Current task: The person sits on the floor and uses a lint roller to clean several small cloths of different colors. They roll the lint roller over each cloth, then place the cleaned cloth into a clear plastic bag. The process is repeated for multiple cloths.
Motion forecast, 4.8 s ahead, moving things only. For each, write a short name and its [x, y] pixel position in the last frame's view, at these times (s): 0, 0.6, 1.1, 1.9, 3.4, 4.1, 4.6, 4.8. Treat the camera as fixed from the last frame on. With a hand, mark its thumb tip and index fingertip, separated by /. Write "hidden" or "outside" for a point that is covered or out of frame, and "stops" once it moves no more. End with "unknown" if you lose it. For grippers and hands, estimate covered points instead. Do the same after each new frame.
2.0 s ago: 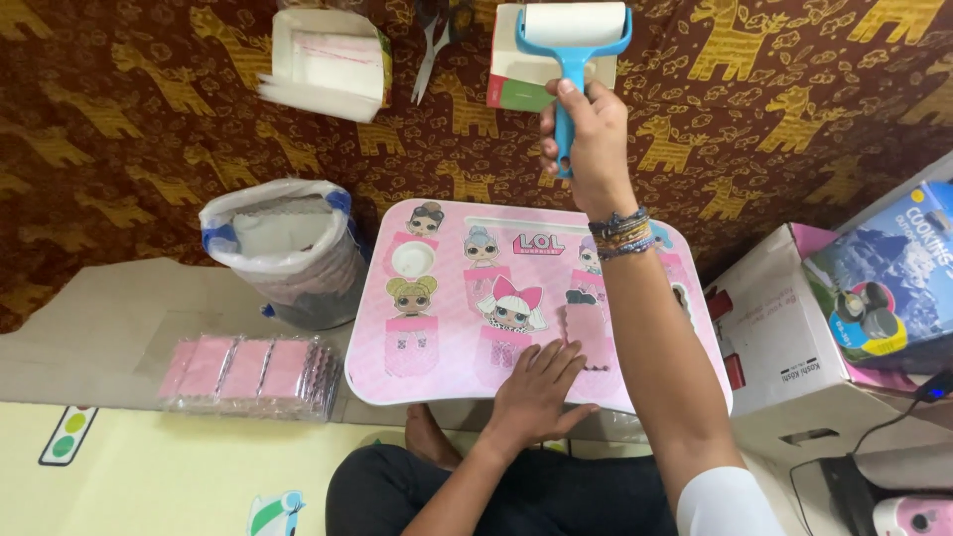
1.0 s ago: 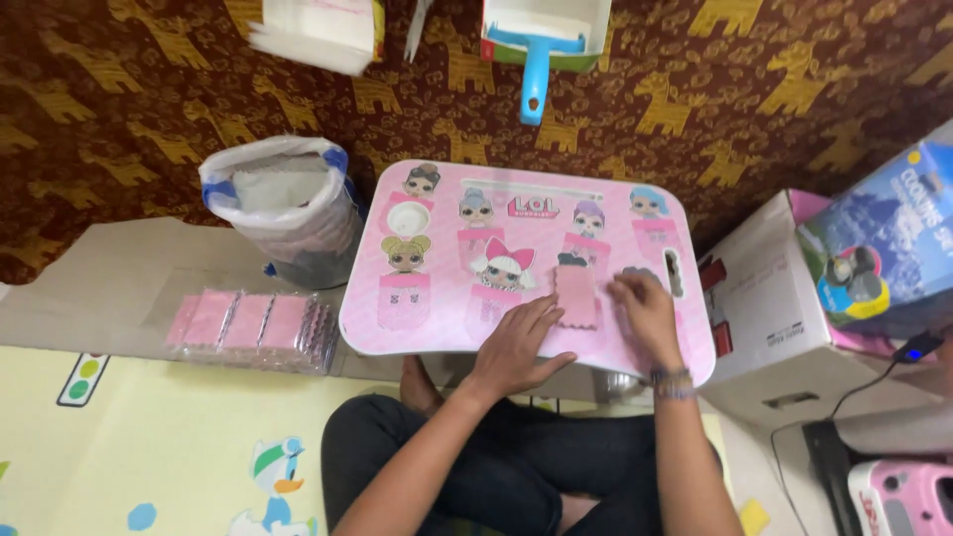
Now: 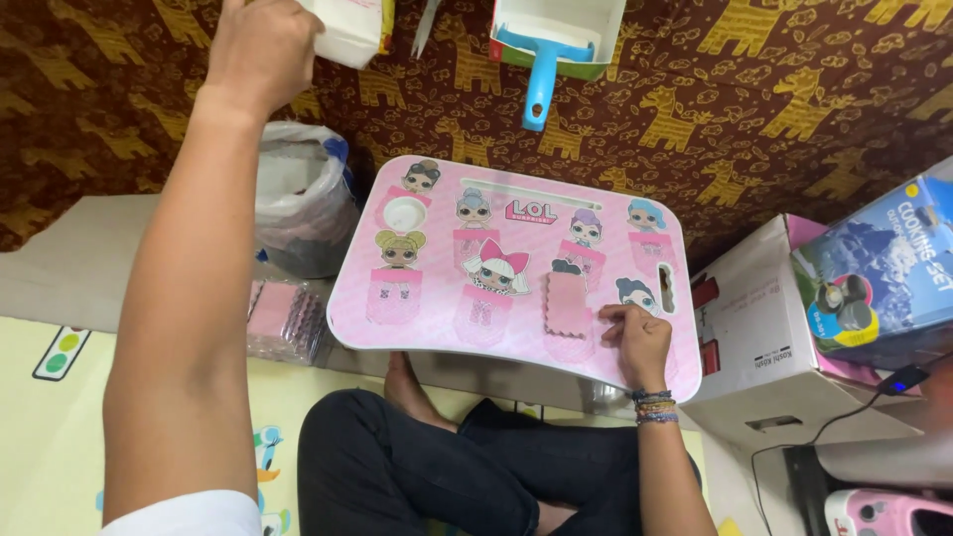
pink cloth with zigzag edges: [566, 304] [566, 304] [566, 304] [566, 304] [498, 347] [596, 282] [591, 287] [590, 288]
small clear plastic bag: hidden hidden hidden [503, 324] [522, 276] [539, 301] [536, 296] [536, 287]
left hand: [294, 40]/[307, 41] [309, 22]/[308, 37] [286, 8]/[295, 10] [500, 347]/[504, 343] [511, 287]/[499, 272] [521, 293]/[513, 272] stops
right hand: [628, 308]/[603, 322] [630, 308]/[605, 321] [633, 307]/[609, 327] [556, 318]/[533, 292] [509, 370]/[504, 349] [597, 278]/[615, 268] [590, 283]/[609, 275] [589, 284]/[606, 275]

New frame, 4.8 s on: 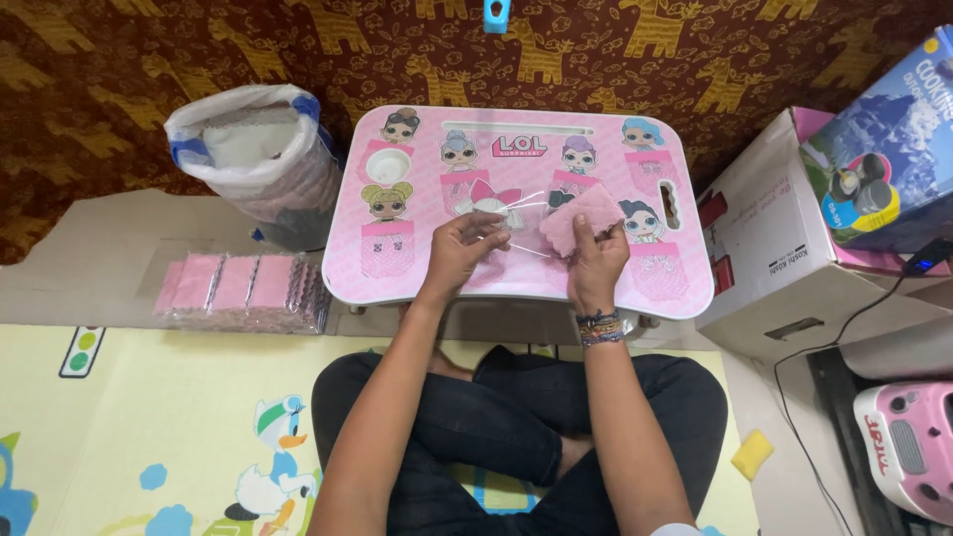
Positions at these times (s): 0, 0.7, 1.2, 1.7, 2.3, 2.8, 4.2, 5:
pink cloth with zigzag edges: [581, 219] [553, 235] [552, 239] [548, 242] [548, 246] [541, 245] [547, 231] [545, 276]
small clear plastic bag: [524, 225] [523, 238] [521, 236] [519, 242] [521, 243] [520, 243] [524, 229] [518, 272]
left hand: [511, 239]/[502, 216] [499, 224]/[511, 215] [495, 223]/[505, 207] [500, 229]/[508, 206] [492, 228]/[503, 207] [494, 231]/[506, 213] [502, 235]/[509, 210] [519, 286]/[514, 255]
right hand: [578, 213]/[596, 202] [566, 223]/[565, 232] [562, 226]/[560, 229] [556, 225]/[553, 225] [560, 229]/[558, 225] [550, 236]/[551, 232] [565, 212]/[554, 212] [557, 267]/[554, 266]

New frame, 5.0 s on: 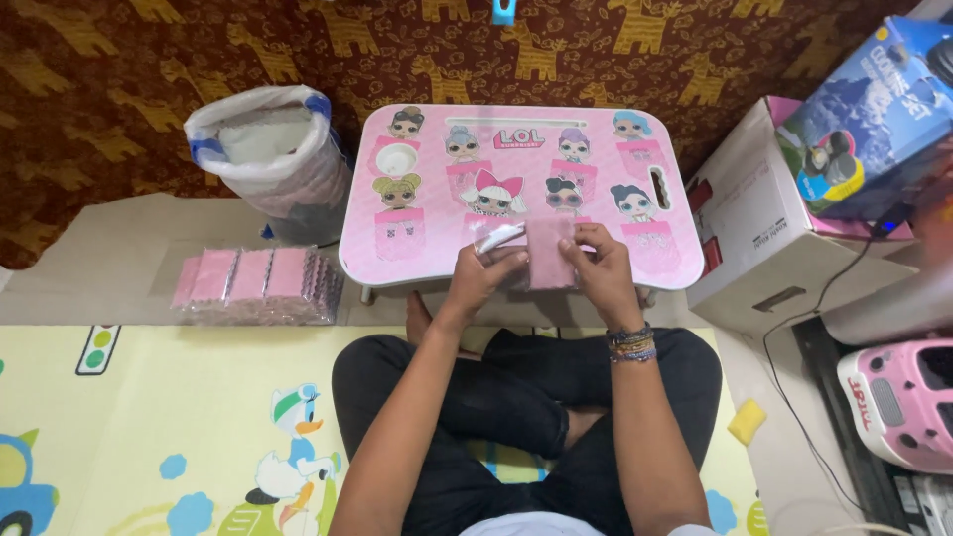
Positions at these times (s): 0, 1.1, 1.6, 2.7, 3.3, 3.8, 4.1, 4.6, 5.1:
pink cloth with zigzag edges: [551, 252] [556, 261] [557, 212] [540, 207] [530, 219] [550, 206] [560, 207] [550, 197] [551, 194]
small clear plastic bag: [527, 247] [534, 254] [537, 206] [539, 205] [537, 206] [553, 195] [562, 195] [554, 181] [556, 177]
left hand: [528, 259]/[523, 232] [546, 280]/[539, 248] [533, 222]/[532, 207] [538, 205]/[540, 198] [529, 216]/[532, 206] [513, 212]/[520, 201] [521, 209]/[525, 188] [529, 176]/[528, 161] [542, 168]/[542, 162]
right hand: [562, 242]/[559, 241] [567, 253]/[576, 267] [571, 210]/[574, 220] [552, 192]/[555, 194] [547, 204]/[558, 192] [561, 191]/[568, 189] [575, 182]/[576, 176] [574, 182]/[586, 152] [579, 172]/[578, 167]

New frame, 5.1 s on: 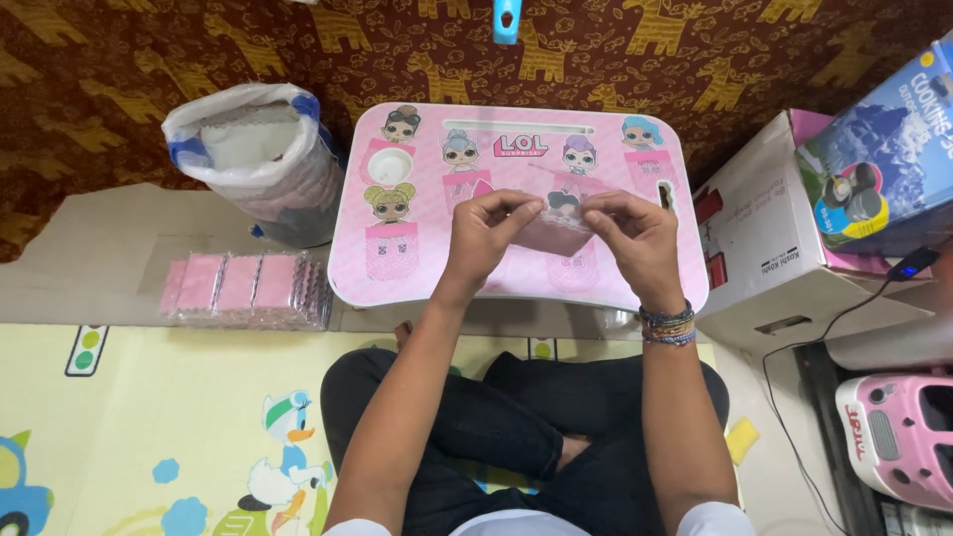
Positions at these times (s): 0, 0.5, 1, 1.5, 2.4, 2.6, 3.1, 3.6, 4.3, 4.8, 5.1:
pink cloth with zigzag edges: [551, 234] [566, 234] [552, 236] [559, 236] [554, 250] [556, 251] [561, 249] [560, 250] [555, 275] [572, 239] [567, 236]
small clear plastic bag: [557, 216] [570, 213] [561, 211] [564, 214] [559, 232] [558, 237] [563, 248] [560, 247] [555, 273] [572, 239] [567, 236]
left hand: [542, 206]/[542, 199] [551, 203]/[551, 192] [538, 192]/[537, 195] [546, 210]/[543, 195] [528, 219]/[530, 203] [528, 222]/[532, 207] [536, 239]/[529, 203] [529, 239]/[524, 192] [526, 270]/[522, 223] [545, 269]/[562, 263] [520, 250]/[516, 210]
right hand: [582, 212]/[581, 206] [601, 199]/[598, 202] [596, 202]/[593, 206] [595, 202]/[592, 202] [597, 235]/[594, 210] [601, 233]/[598, 218] [616, 240]/[601, 227] [592, 245]/[600, 211] [597, 277]/[597, 251] [605, 229]/[590, 232] [588, 234]/[608, 208]

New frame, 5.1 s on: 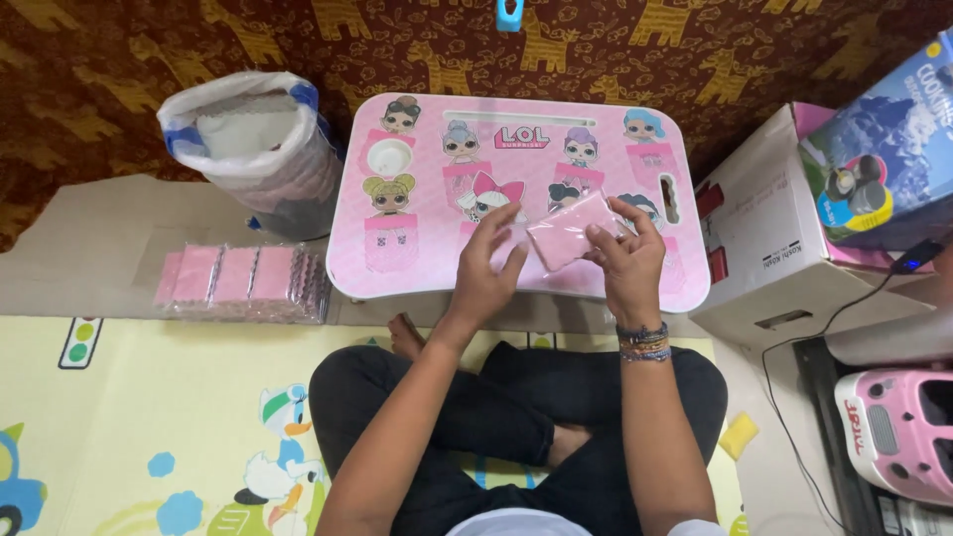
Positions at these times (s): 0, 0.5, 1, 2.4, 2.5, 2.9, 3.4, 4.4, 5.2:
pink cloth with zigzag edges: [570, 231] [560, 233] [385, 206] [186, 266] [182, 259] hidden hidden hidden hidden
small clear plastic bag: [570, 231] [560, 233] [383, 207] [186, 266] [182, 259] hidden hidden hidden hidden
gray and purple cloth: hidden hidden hidden hidden hidden [259, 128] [269, 135] [242, 134] [481, 353]
left hand: [523, 245]/[519, 204] [534, 238]/[533, 222] [364, 235]/[350, 219] [212, 280]/[206, 272] [202, 251]/[198, 243] [204, 140]/[213, 121] [213, 144]/[224, 128] [187, 143]/[192, 147] [495, 321]/[493, 315]
right hand: [591, 229]/[611, 203] [576, 229]/[590, 206] [598, 227]/[599, 216] [580, 227]/[584, 218] [580, 226]/[584, 216] [584, 225]/[591, 216] [582, 225]/[587, 217] [580, 229]/[585, 217] [523, 334]/[528, 289]

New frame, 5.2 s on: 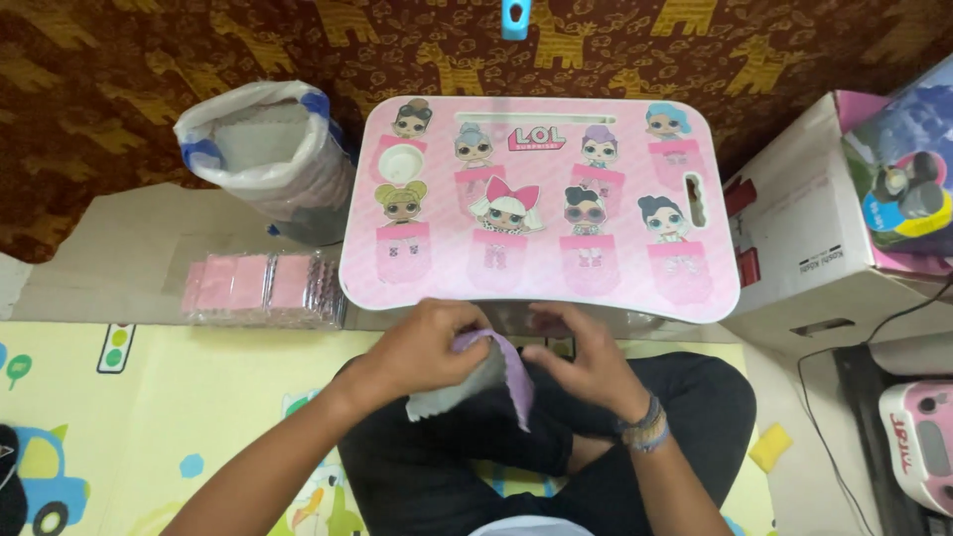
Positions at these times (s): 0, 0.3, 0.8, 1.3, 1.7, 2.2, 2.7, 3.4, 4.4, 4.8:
blue-handled lint roller: [515, 16] [515, 16] [515, 16] [515, 16] [515, 16] [515, 16] [515, 16] outside [617, 239] [590, 186]
gray and purple cloth: [479, 375] [517, 349] [538, 315] [539, 254] [535, 218] stops
left hand: [493, 343]/[492, 336] [511, 357]/[513, 346] [477, 302]/[477, 287] [490, 275]/[486, 248] [486, 249]/[476, 211] [502, 252]/[481, 202] [501, 262]/[482, 204] [503, 262]/[481, 206] [508, 272]/[473, 218] [507, 272]/[476, 219]
right hand: [524, 354]/[529, 307] [523, 348]/[518, 325] [597, 305]/[588, 285] [579, 272]/[586, 245] [577, 233]/[585, 207] [586, 219]/[592, 191] [603, 196]/[612, 177] outside [629, 271]/[637, 245] [596, 205]/[602, 186]

